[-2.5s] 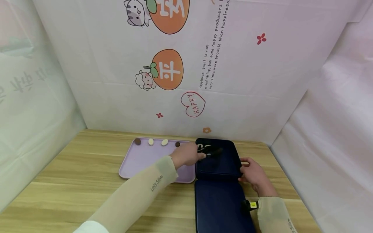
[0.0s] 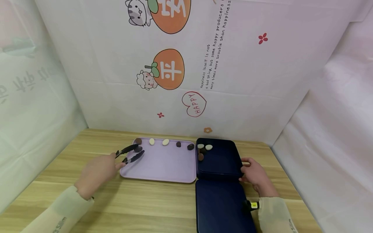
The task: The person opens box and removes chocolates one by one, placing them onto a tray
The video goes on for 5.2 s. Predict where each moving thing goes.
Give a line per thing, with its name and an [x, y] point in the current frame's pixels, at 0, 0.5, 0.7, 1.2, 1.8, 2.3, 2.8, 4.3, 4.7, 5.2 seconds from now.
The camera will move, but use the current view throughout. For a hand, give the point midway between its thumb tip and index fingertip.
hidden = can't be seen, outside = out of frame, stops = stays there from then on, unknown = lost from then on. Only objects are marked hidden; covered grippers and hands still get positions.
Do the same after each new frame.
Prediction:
black tongs: [130, 154] [127, 153] [128, 153] [134, 153] [158, 148] [189, 144] [199, 148] [206, 150] [208, 151] [213, 151]
white oval chocolate: [209, 148] [209, 148] [209, 148] [209, 148] [209, 148] [209, 148] [209, 148] [209, 147] [212, 149] [224, 147]
left hand: [122, 163] [120, 161] [120, 161] [128, 161] [152, 153] [183, 151] [195, 153] [200, 156] [204, 159] [210, 154]

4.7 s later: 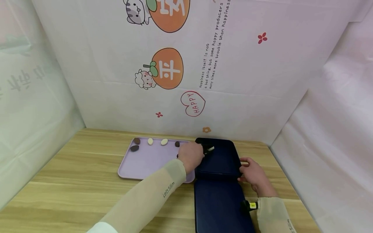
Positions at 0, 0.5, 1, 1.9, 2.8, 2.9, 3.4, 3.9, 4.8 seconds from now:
black tongs: [207, 151] [212, 151] [201, 144] [142, 139] [140, 149] [140, 149] [140, 152] [140, 151] [160, 147]
white oval chocolate: [211, 149] [223, 147] [212, 138] [154, 134] [148, 146] [149, 146] [149, 148] [149, 149] hidden
left hand: [203, 159] [208, 154] [195, 150] [135, 147] [133, 158] [133, 158] [132, 161] [132, 159] [153, 155]

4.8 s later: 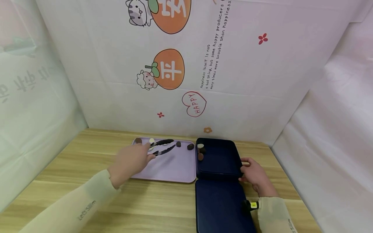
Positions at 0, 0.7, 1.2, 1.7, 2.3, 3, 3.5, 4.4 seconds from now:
black tongs: [161, 147] [194, 147] [201, 153] [205, 155] hidden hidden [211, 159] [210, 154]
left hand: [155, 154] [188, 154] [195, 163] [199, 158] [202, 157] [205, 158] [207, 163] [207, 161]

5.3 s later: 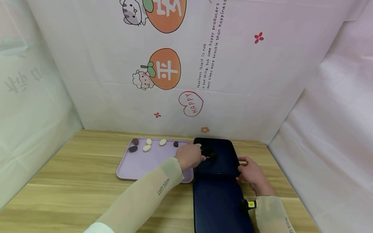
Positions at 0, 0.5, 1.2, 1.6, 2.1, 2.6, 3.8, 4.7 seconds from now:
black tongs: [206, 153] [205, 153] [171, 141] [152, 145] [150, 148] [151, 148] [152, 149] [180, 137]
dark heart-shaped chocolate: [211, 152] [212, 153] [182, 139] [162, 144] [158, 147] [159, 147] [159, 149] hidden
left hand: [203, 162] [203, 159] [166, 145] [147, 151] [144, 156] [144, 155] [145, 157] [175, 141]

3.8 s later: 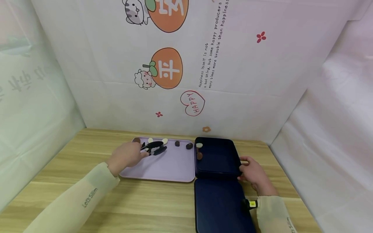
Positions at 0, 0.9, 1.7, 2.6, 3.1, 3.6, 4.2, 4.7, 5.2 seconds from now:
black tongs: [154, 148] [182, 136] [200, 151] [201, 158] [204, 143] [208, 141] [210, 140] [210, 135] [204, 135]
left hand: [147, 156] [176, 141] [199, 149] [213, 146] [217, 131] [217, 138] [219, 134] [216, 132] [212, 130]

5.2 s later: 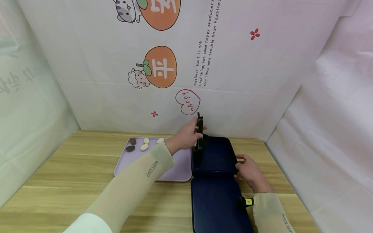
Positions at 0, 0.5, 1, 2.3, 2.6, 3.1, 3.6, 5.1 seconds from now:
black tongs: [200, 134] [189, 129] [167, 124] [164, 132] [169, 127] [199, 130] [208, 130] [204, 135]
round brown chocolate: hidden [199, 149] [182, 145] [169, 149] [170, 149] hidden hidden hidden
left hand: [207, 129] [191, 120] [168, 114] [169, 122] [173, 119] [205, 128] [214, 129] [209, 126]

